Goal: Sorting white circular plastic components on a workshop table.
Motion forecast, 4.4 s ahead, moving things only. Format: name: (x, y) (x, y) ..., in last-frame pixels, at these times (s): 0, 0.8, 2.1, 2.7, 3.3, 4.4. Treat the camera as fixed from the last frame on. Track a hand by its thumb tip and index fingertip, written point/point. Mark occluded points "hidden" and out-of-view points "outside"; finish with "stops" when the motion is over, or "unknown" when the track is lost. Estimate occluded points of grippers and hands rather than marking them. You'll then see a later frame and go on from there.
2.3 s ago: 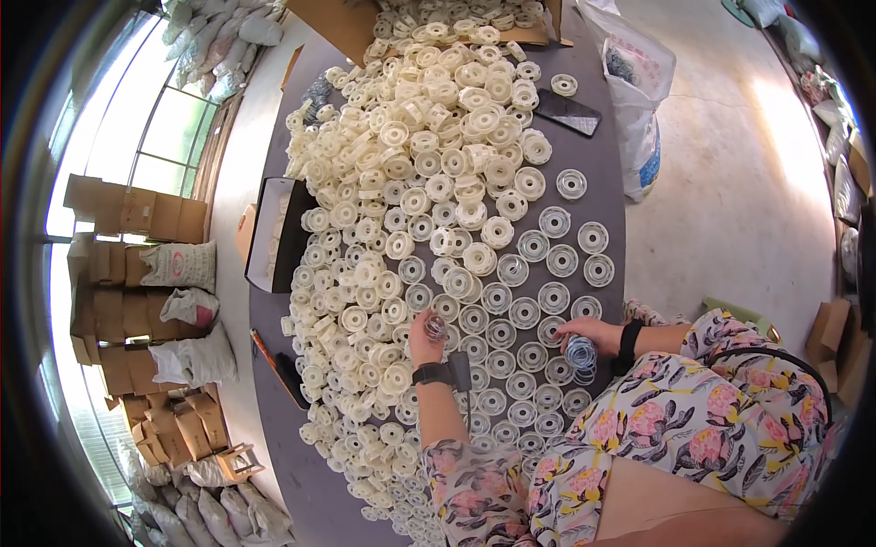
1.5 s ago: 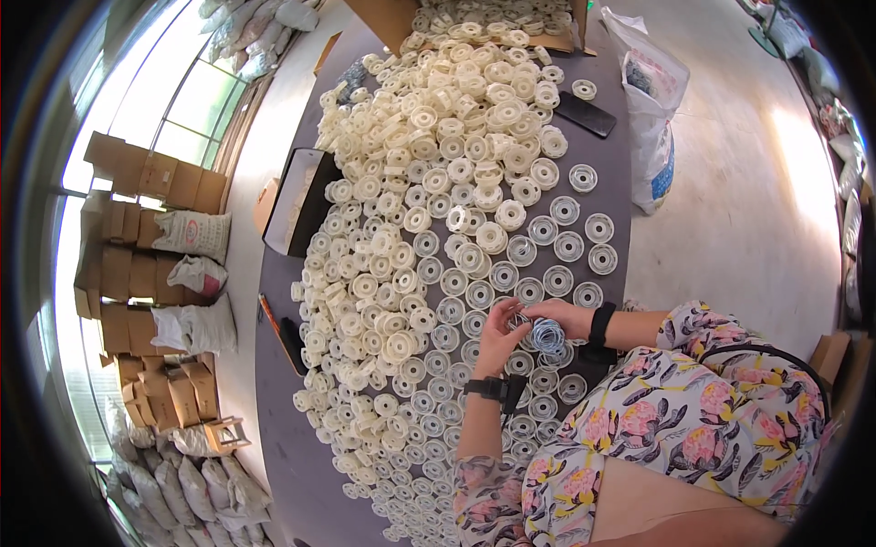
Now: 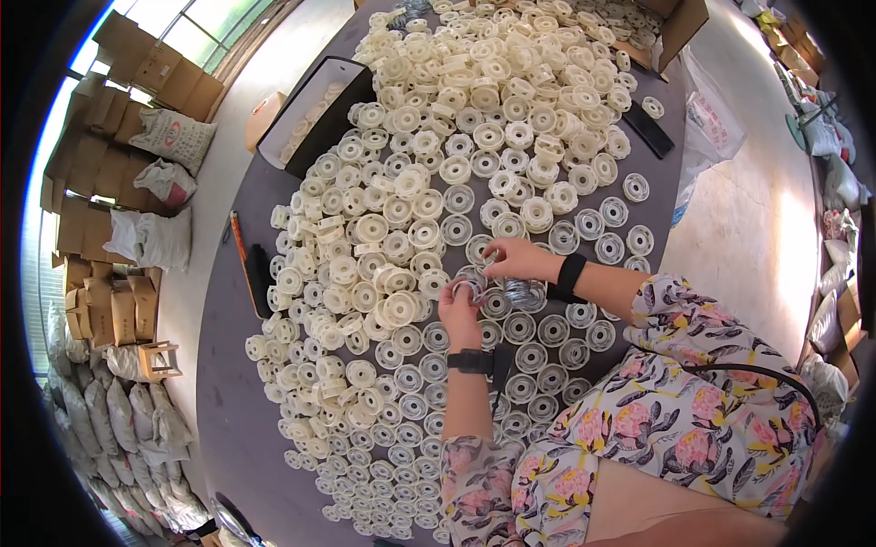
stack of shiny metal rings: (521, 293) (570, 317) (610, 356) (631, 311) (669, 242) (690, 216)
left hand: (464, 285)/(461, 278) (440, 297)/(429, 273) (582, 329)/(574, 318) (630, 288)/(621, 272) (665, 249)/(659, 235) (671, 209)/(657, 199)
right hand: (488, 276)/(485, 257) (545, 293)/(543, 274) (605, 330)/(593, 321) (629, 280)/(612, 281) (669, 224)/(658, 236) (691, 197)/(685, 203)

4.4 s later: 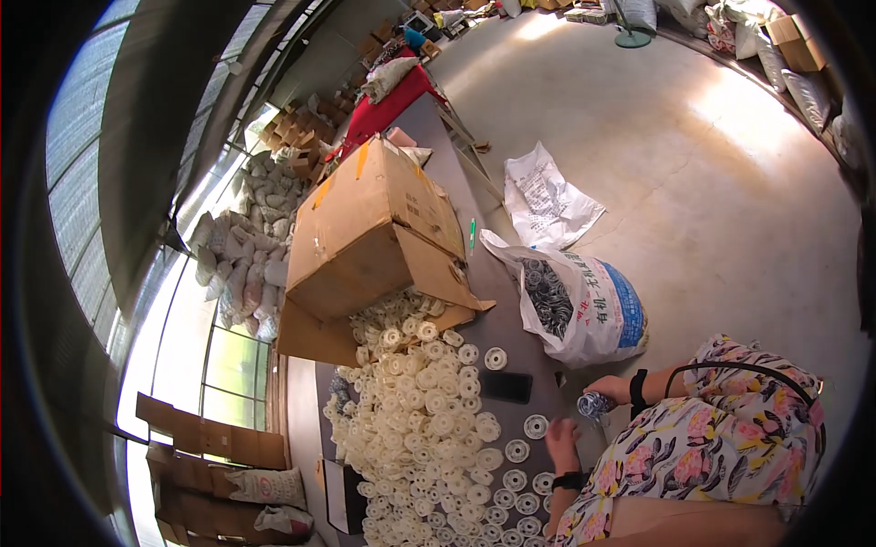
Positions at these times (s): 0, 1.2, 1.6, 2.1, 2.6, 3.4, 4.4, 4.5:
stack of shiny metal rings: (594, 405) (588, 425) (581, 424) (586, 420) (587, 429) (517, 436) (539, 479) (538, 480)
left hand: (567, 426)/(557, 422) (576, 432)/(561, 426) (577, 432)/(564, 425) (581, 430)/(578, 429) (575, 437)/(578, 440) (534, 481)/(551, 487) (521, 484)/(519, 478) (521, 485)/(518, 479)
right hand: (582, 390)/(582, 399) (571, 426)/(575, 430) (567, 421)/(570, 424) (569, 415)/(573, 419) (566, 425)/(570, 419) (507, 448)/(507, 434) (515, 481)/(525, 471) (514, 482)/(524, 472)

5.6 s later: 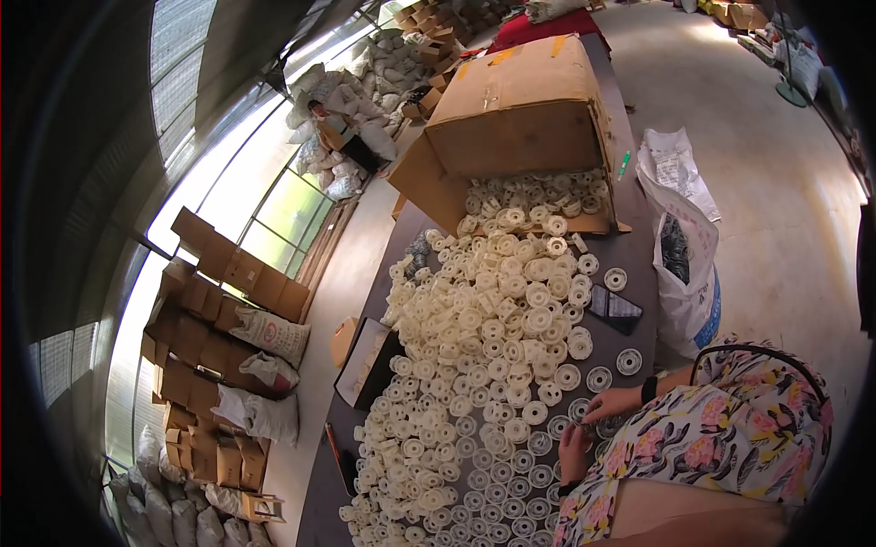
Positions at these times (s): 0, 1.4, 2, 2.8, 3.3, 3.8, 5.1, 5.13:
stack of shiny metal rings: (606, 425) (615, 416) (619, 391) (606, 394) (613, 385) (635, 381) (592, 436) (592, 435)
left hand: (587, 435)/(580, 425) (560, 432)/(569, 431) (488, 421)/(476, 424) (505, 416)/(489, 416) (539, 391)/(535, 391) (600, 364)/(591, 358) (570, 431)/(572, 431) (571, 430)/(572, 431)
right hand: (586, 421)/(591, 417) (593, 400)/(593, 408) (605, 370)/(605, 383) (594, 374)/(593, 388) (604, 363)/(601, 381) (627, 357)/(621, 373) (581, 431)/(589, 437) (582, 433)/(591, 436)

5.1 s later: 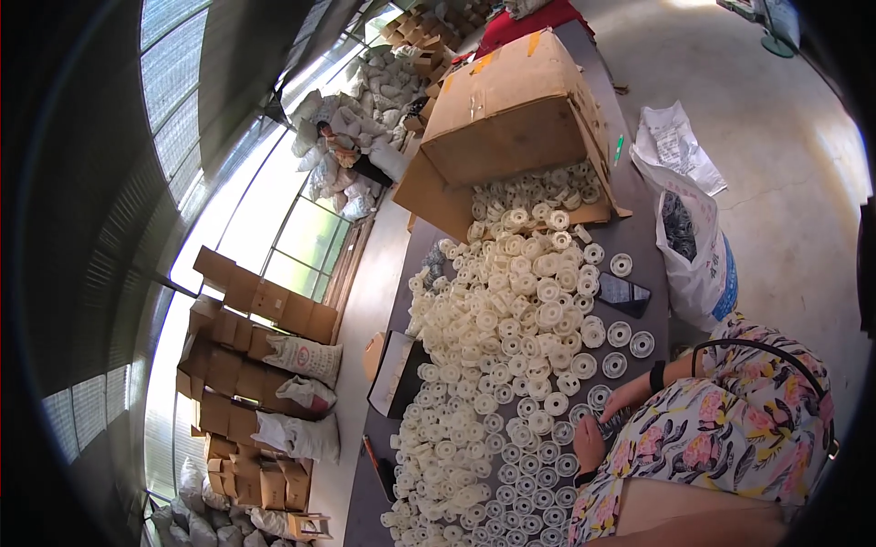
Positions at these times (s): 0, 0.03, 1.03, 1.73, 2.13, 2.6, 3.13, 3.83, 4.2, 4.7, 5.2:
stack of shiny metal rings: (612, 421) (612, 421) (617, 422) (602, 453) (592, 442) (591, 443) (583, 436) (579, 430) (584, 435) (586, 432) (569, 426)
left hand: (591, 418)/(593, 419) (592, 417)/(593, 418) (600, 433)/(592, 429) (586, 465)/(585, 467) (583, 453)/(586, 454) (579, 451)/(579, 452) (579, 444)/(569, 441) (571, 446)/(578, 448) (568, 451)/(572, 454) (564, 449)/(565, 453) (581, 455)/(594, 459)
right hand: (600, 418)/(609, 423) (601, 419)/(612, 422) (609, 423)/(610, 420) (596, 453)/(595, 453) (598, 443)/(595, 443) (576, 440)/(586, 445) (591, 443)/(577, 441) (587, 433)/(576, 431) (584, 432)/(572, 430) (579, 425)/(575, 427) (574, 437)/(564, 414)

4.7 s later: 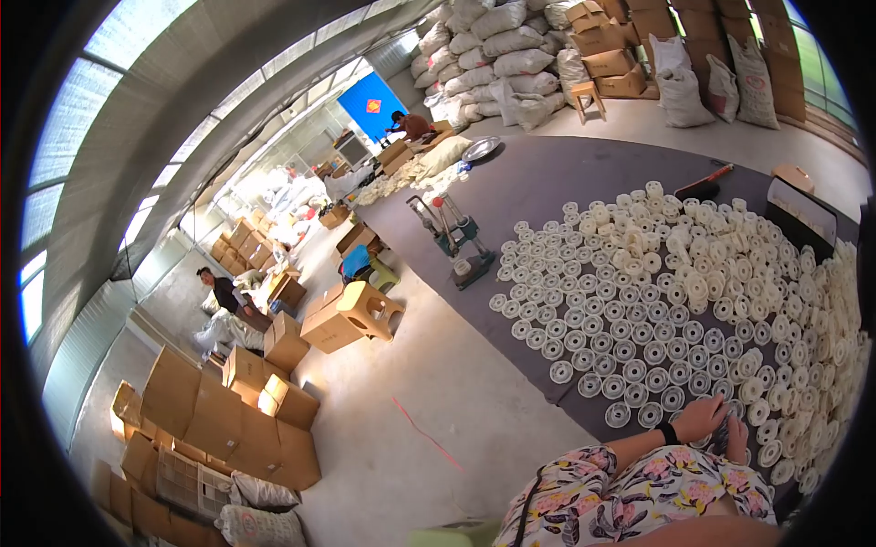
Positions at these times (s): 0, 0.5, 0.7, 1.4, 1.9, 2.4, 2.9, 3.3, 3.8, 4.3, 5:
stack of shiny metal rings: (720, 432) (743, 423) (722, 447) (711, 456) (707, 461) (715, 453) (706, 459) (715, 455) (711, 453) (724, 454) (731, 461)
left hand: (723, 409)/(717, 407) (702, 420)/(689, 432) (707, 405)/(705, 414) (706, 459)/(722, 444) (719, 445)/(721, 442) (716, 442)/(722, 437) (708, 447)/(712, 445) (712, 453)/(722, 447) (715, 438)/(710, 449) (711, 456)/(727, 439) (717, 453)/(711, 456)
right hand: (726, 425)/(724, 419) (734, 427)/(752, 419) (737, 431)/(725, 434) (680, 353)/(671, 364) (730, 451)/(716, 455) (730, 452)/(724, 455) (724, 455)/(723, 459) (729, 454)/(726, 456) (732, 455)/(738, 453) stops

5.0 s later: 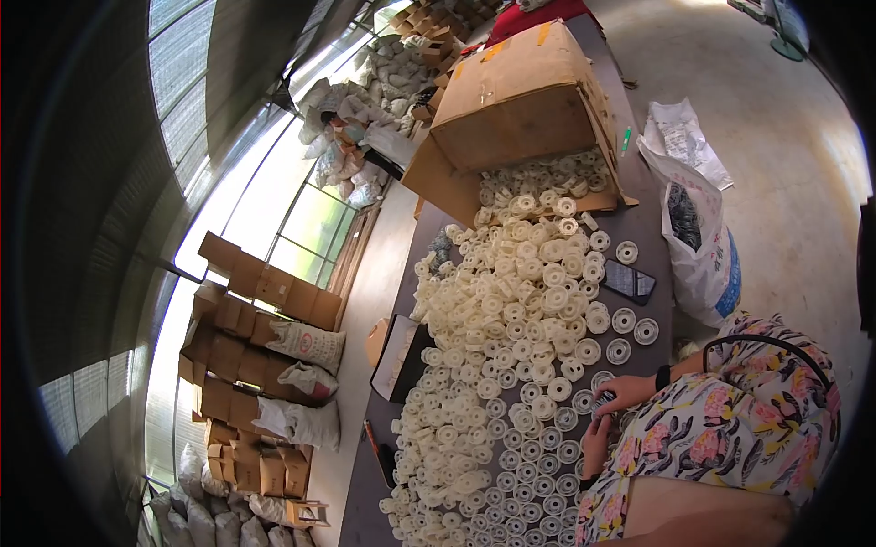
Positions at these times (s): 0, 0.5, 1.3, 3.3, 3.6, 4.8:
stack of shiny metal rings: (604, 402) (602, 404) (602, 403) (609, 422) stops
left hand: (603, 417)/(608, 416) (597, 416)/(603, 415) (597, 417)/(605, 417) (592, 417)/(585, 411) unknown
right hand: (600, 414)/(597, 400) (598, 416)/(597, 403) (596, 416)/(599, 403) (617, 354)/(617, 362) (641, 343)/(639, 350) (598, 420)/(604, 415)

